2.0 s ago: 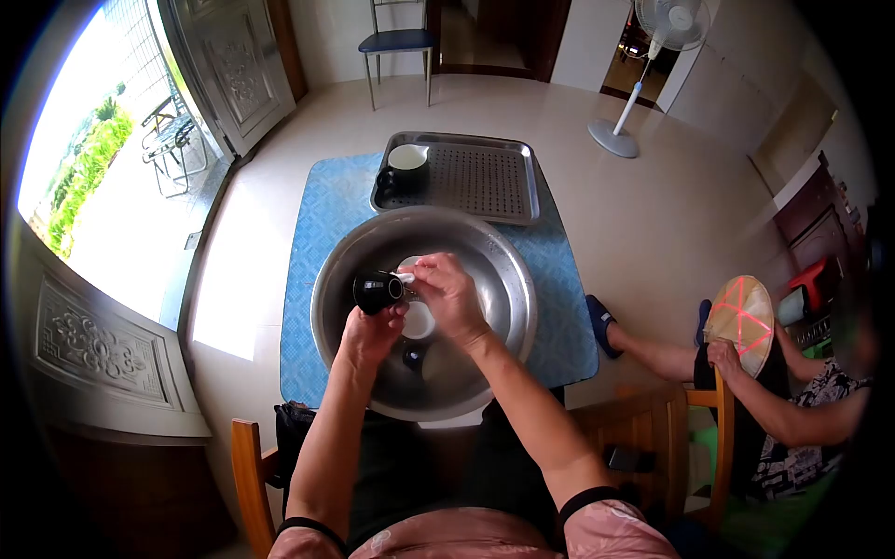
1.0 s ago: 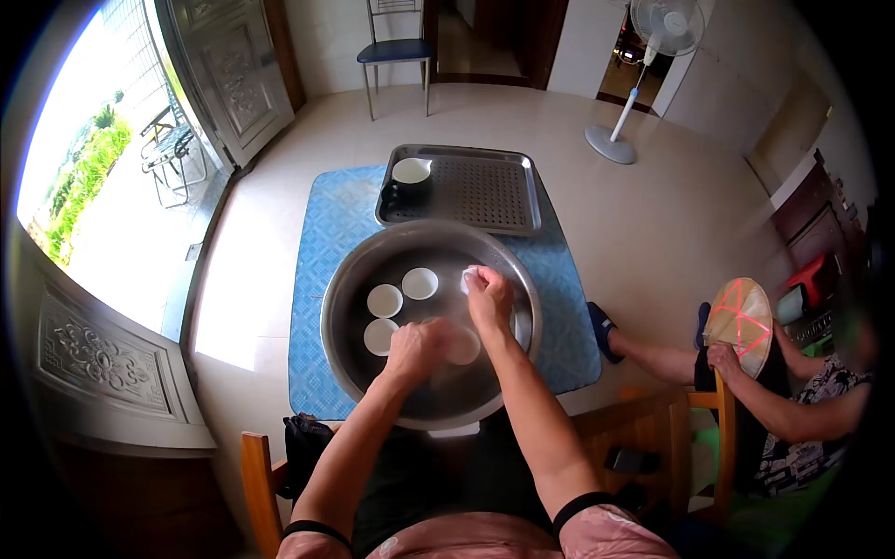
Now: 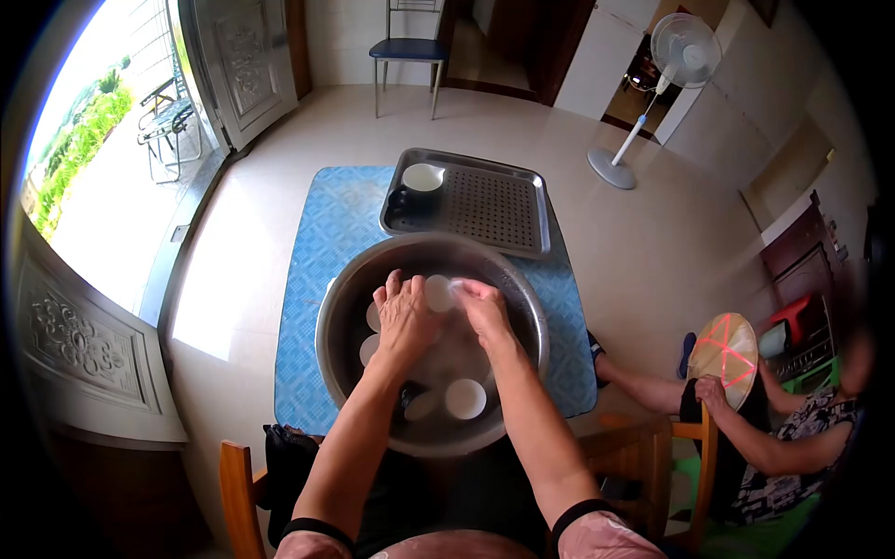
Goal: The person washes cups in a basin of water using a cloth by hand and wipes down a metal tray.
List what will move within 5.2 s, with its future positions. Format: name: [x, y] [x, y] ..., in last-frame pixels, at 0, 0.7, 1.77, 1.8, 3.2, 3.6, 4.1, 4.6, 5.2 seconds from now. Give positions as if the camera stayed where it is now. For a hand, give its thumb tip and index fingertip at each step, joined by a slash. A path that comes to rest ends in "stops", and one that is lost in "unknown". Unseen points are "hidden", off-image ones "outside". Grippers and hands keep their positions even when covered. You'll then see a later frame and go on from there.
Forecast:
small white cloth: [456, 291] [451, 275] [445, 269] [447, 267] [447, 274] [442, 282] [437, 277] [431, 272] [462, 264]
black teacup with white interior: [438, 292] [441, 288] [431, 291] [431, 291] [439, 286] [442, 296] [422, 283] [422, 274] [426, 274]
left hand: [440, 316]/[427, 285] [435, 274]/[433, 280] [405, 266]/[426, 283] [405, 266]/[426, 282] [423, 273]/[433, 273] [437, 278]/[453, 269] [415, 274]/[424, 276] [416, 273]/[428, 270] [407, 268]/[422, 267]
right hand: [453, 286]/[451, 279] [450, 275]/[450, 266] [451, 275]/[443, 267] [452, 275]/[444, 267] [455, 273]/[452, 269] [446, 290]/[435, 294] [459, 293]/[457, 292] [438, 279]/[438, 270] [469, 259]/[470, 252]

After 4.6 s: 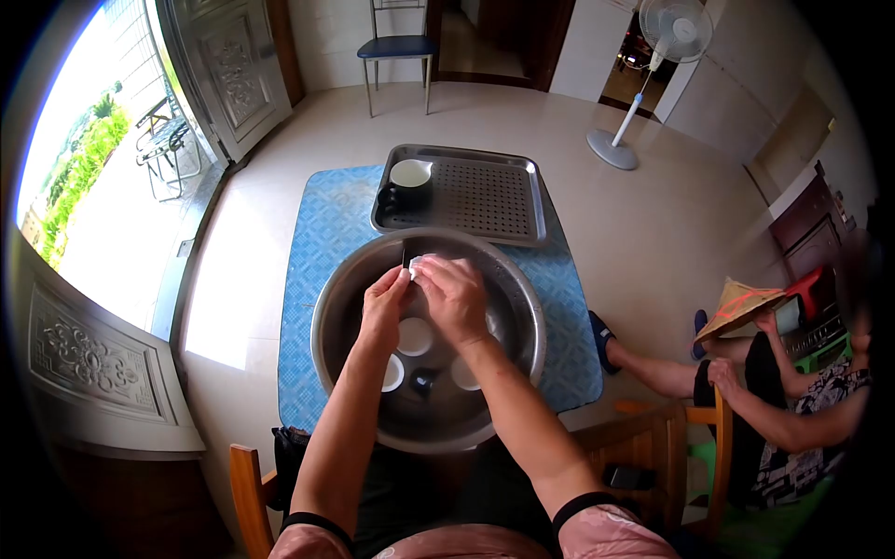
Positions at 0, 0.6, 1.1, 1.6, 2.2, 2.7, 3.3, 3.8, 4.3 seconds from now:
small white cloth: [415, 267] [448, 257] [438, 268] [453, 264] [451, 266] [455, 263] [415, 281] [429, 277] [422, 267]
black teacup with white interior: [410, 270] [418, 270] [405, 267] [488, 287] [484, 297] [511, 316] stops
black teacup with white interior: [370, 310] [370, 310] [370, 310] [370, 310] [370, 310] [370, 310] [386, 308] [398, 290] [412, 287]
left hand: [404, 269]/[416, 265] [394, 265]/[410, 263] [380, 265]/[395, 258] [435, 303]/[438, 296] [448, 315]/[449, 307] [438, 294]/[437, 284] [410, 316]/[381, 289] [413, 286]/[393, 282] [396, 265]/[416, 275]
right hand: [423, 273]/[422, 264] [454, 251]/[456, 244] [441, 266]/[439, 259] [459, 257]/[459, 258] [455, 260]/[454, 262] [460, 256]/[463, 253] [422, 284]/[419, 282] [437, 275]/[435, 273] [429, 266]/[426, 261]

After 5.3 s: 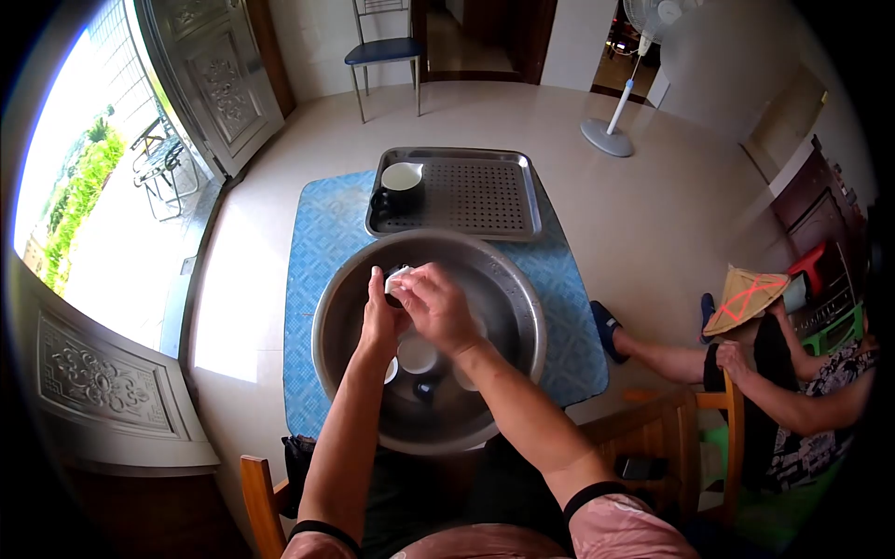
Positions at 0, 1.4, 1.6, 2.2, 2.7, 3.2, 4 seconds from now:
small white cloth: [396, 284] [426, 286] [429, 291] [435, 267] [411, 266] [432, 278] hidden
black teacup with white interior: [397, 286] [398, 284] [397, 282] [397, 282] [408, 283] [417, 275] [424, 285]
left hand: [374, 269]/[403, 293] [422, 288]/[378, 252] [420, 294]/[370, 245] [407, 299]/[367, 251] [431, 299]/[411, 259] [433, 295]/[415, 255] [433, 305]/[423, 262]
right hand: [399, 289]/[401, 280] [433, 285]/[432, 279] [436, 289]/[433, 285] [434, 268]/[433, 262] [419, 267]/[414, 265] [447, 272]/[438, 270] [439, 264]/[436, 271]

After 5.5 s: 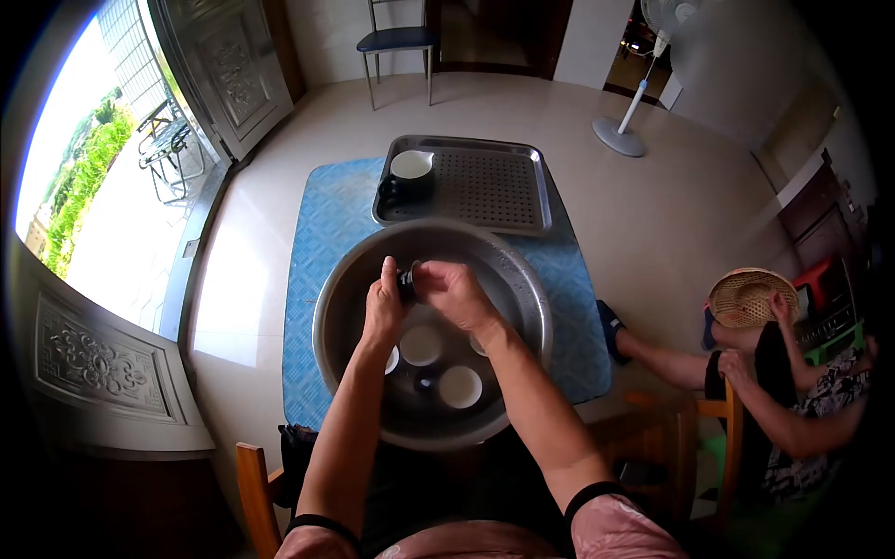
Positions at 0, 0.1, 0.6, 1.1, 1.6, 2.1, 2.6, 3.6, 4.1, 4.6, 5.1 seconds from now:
small white cloth: hidden hidden [415, 288] [444, 275] [457, 255] [471, 235] [484, 214] [508, 213] [514, 218] [473, 185] [495, 219]
black teacup with white interior: [406, 286] [407, 286] [403, 285] [397, 275] [395, 274] [388, 269] stops
left hand: [384, 255]/[412, 285] [388, 257]/[414, 287] [376, 259]/[392, 280] [365, 256]/[389, 273] [362, 257]/[384, 272] [354, 257]/[377, 264] [352, 260]/[379, 266] [354, 248]/[380, 259] stops
right hand: [415, 285]/[406, 281] [417, 289]/[408, 283] [424, 280]/[417, 284] [453, 245]/[439, 252] [441, 255]/[440, 290] [427, 272]/[428, 289] [485, 226]/[474, 205] [516, 211]/[508, 210] [523, 209]/[518, 206] [477, 184]/[474, 179] [505, 214]/[492, 221]

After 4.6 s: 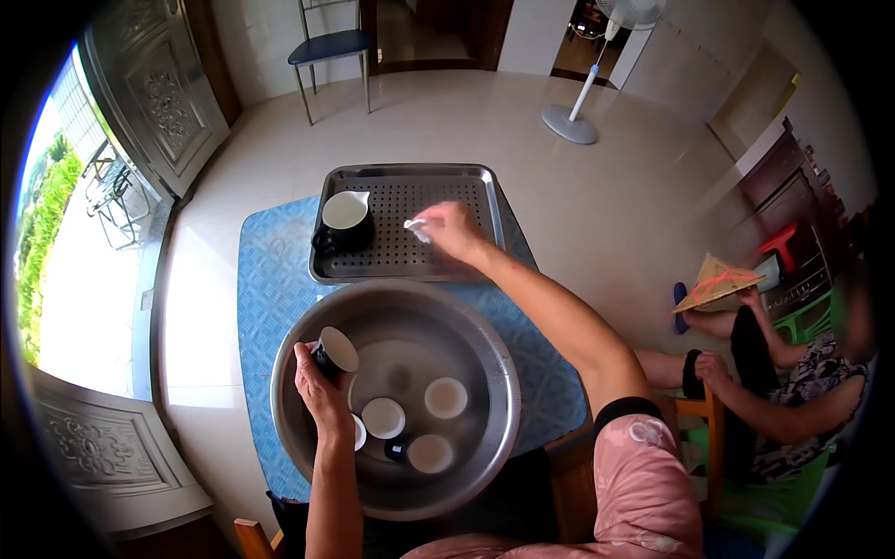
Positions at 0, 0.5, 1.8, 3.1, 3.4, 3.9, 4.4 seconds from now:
small white cloth: [417, 228] [445, 263] [443, 342] [413, 356] [418, 355] [411, 359] hidden
black teacup with white interior: [334, 354] [337, 351] [337, 360] [349, 383] [362, 385] stops
left hand: [292, 345]/[322, 347] [297, 344]/[326, 344] [309, 357]/[329, 349] [353, 394]/[347, 370] [368, 402]/[353, 370] [366, 398]/[346, 386] [373, 396]/[340, 374]
right hand: [421, 226]/[417, 219] [456, 256]/[443, 265] [451, 341]/[442, 328] [421, 358]/[420, 349] [425, 357]/[427, 346] [398, 363]/[403, 356] [405, 370]/[411, 351]

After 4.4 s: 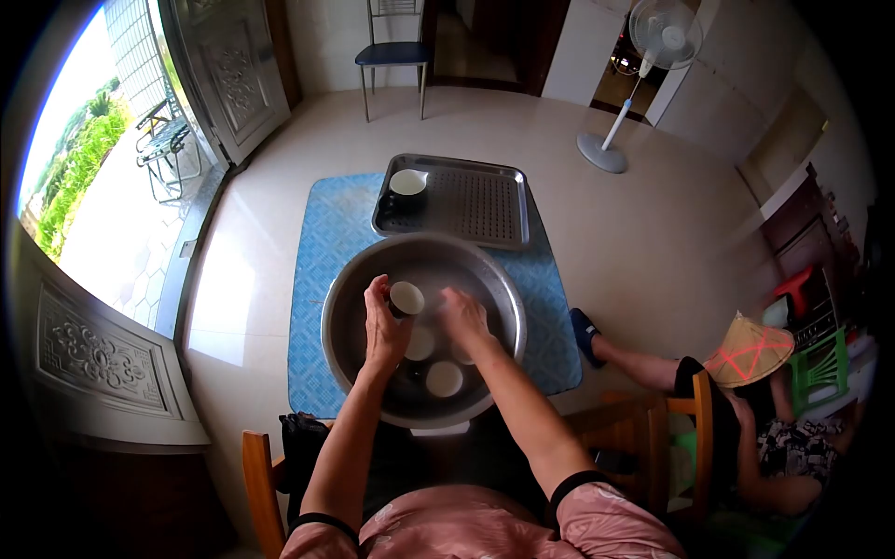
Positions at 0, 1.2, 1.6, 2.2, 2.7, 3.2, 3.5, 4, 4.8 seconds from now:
small white cloth: hidden hidden hidden [395, 295] [429, 309] [433, 295] [433, 298] [440, 295] [423, 293]
black teacup with white interior: [404, 300] [409, 309] [395, 297] [383, 301] [383, 290] [391, 301] [399, 304] [404, 283] [404, 283]
black teacup with white interior: [418, 342] [418, 342] [418, 342] [418, 342] [418, 342] [418, 342] [418, 342] [408, 332] [390, 315]
left hand: [412, 312]/[392, 285] [421, 319]/[401, 283] [407, 299]/[377, 277] [379, 290]/[394, 290] [362, 287]/[387, 286] [405, 314]/[378, 289] [411, 319]/[385, 291] [431, 349]/[423, 319] [372, 295]/[403, 300]
right hand: [437, 308]/[444, 293] [411, 290]/[418, 284] [443, 307]/[442, 298] [401, 291]/[406, 282] [428, 307]/[431, 302] [434, 294]/[438, 287] [434, 294]/[439, 290] [444, 290]/[448, 286] [420, 290]/[419, 278]

